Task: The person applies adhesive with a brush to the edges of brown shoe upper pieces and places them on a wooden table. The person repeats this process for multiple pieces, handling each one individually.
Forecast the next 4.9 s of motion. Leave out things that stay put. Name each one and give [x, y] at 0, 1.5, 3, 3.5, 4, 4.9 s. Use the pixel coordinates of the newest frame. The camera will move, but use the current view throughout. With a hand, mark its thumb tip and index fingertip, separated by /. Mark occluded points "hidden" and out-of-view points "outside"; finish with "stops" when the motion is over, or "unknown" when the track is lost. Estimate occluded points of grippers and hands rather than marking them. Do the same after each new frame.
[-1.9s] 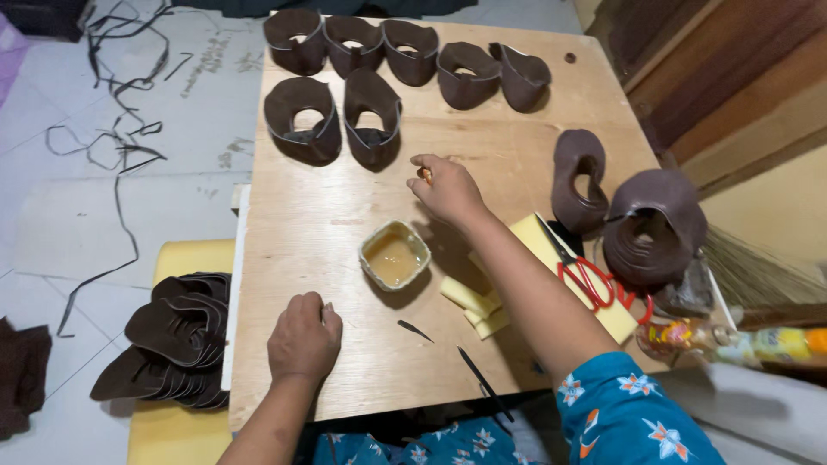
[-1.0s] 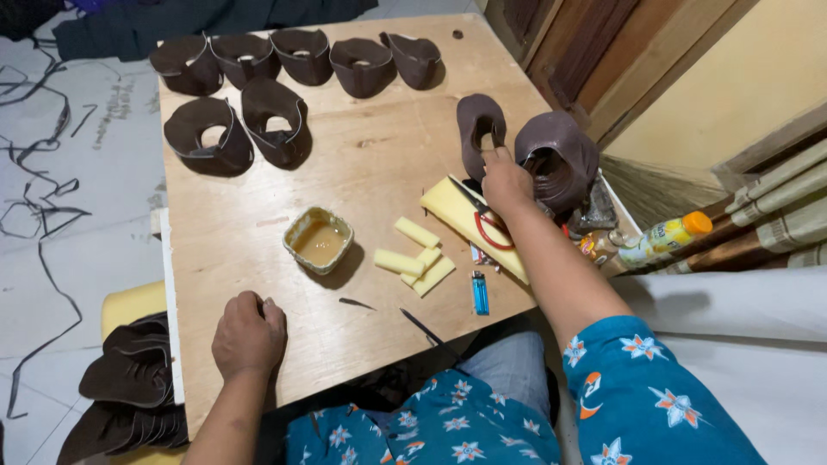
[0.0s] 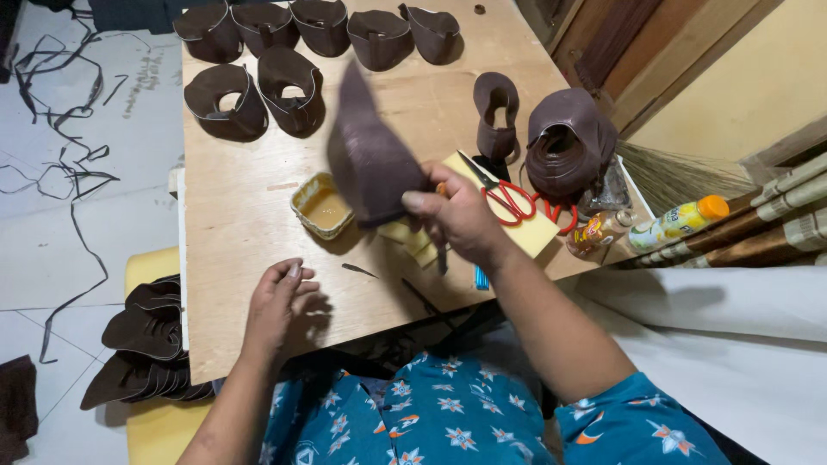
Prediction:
brown leather shoe upper: [370, 155] [258, 307] stops
orange-handled glue brush: [442, 226] [384, 262] [348, 197] [307, 258] [301, 245] [306, 261]
left hand: [294, 267]/[301, 262] [354, 272]/[334, 281] [300, 281]/[282, 262] [303, 280]/[291, 254] stops
right hand: [416, 201]/[411, 190] [351, 255]/[357, 255] [350, 194]/[349, 188] [315, 260]/[312, 249] [313, 234]/[307, 234] [313, 262]/[309, 252]

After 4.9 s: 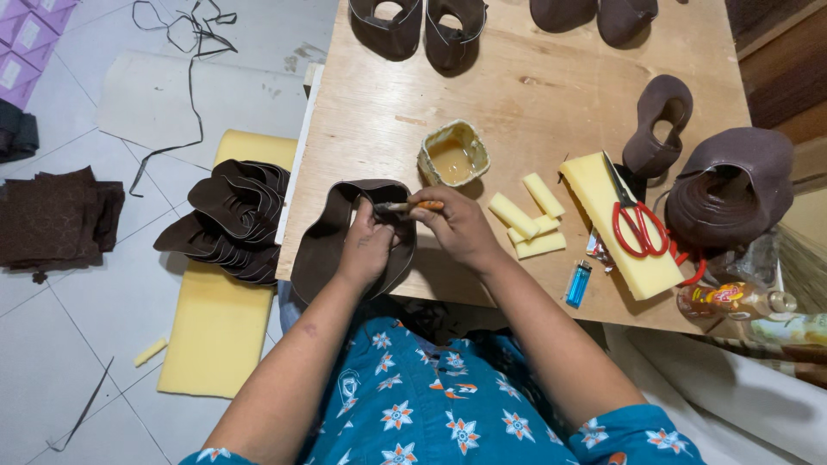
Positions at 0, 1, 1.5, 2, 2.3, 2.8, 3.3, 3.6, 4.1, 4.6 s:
orange-handled glue brush: [408, 207] [455, 179] [407, 188] [409, 187] [414, 191] [410, 199] [416, 197] [409, 205] [435, 199] [418, 193]
left hand: [394, 224]/[392, 189] [380, 207]/[356, 168] [376, 204]/[360, 168] [379, 208]/[365, 178] [377, 208]/[367, 180] [378, 207]/[377, 180] [384, 213]/[381, 194] [396, 221]/[404, 200] [388, 213]/[383, 202] [388, 214]/[387, 192]
right hand: [415, 210]/[414, 198] [468, 178]/[466, 169] [415, 182]/[414, 181] [414, 190]/[418, 180] [413, 190]/[422, 184] [412, 201]/[415, 192] [411, 199]/[422, 188] [400, 207]/[411, 197] [431, 178]/[436, 194] [415, 179]/[416, 183]

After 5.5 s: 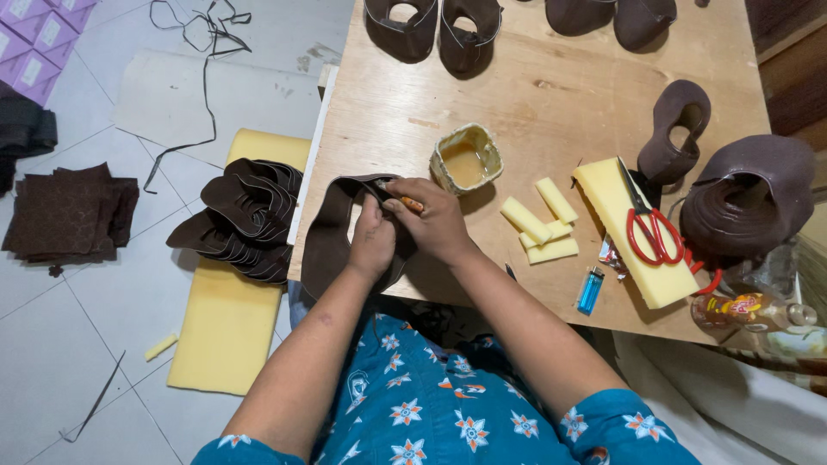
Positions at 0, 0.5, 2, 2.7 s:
brown leather shoe upper: [351, 236] [360, 229] [336, 183] [390, 139]
orange-handled glue brush: [399, 198] [474, 164] [454, 244] [436, 244]
left hand: [395, 217]/[398, 181] [406, 215]/[411, 185] [370, 211]/[369, 197] [404, 208]/[352, 186]
right hand: [388, 201]/[390, 184] [455, 168]/[450, 163] [428, 224]/[425, 217] [411, 218]/[409, 213]

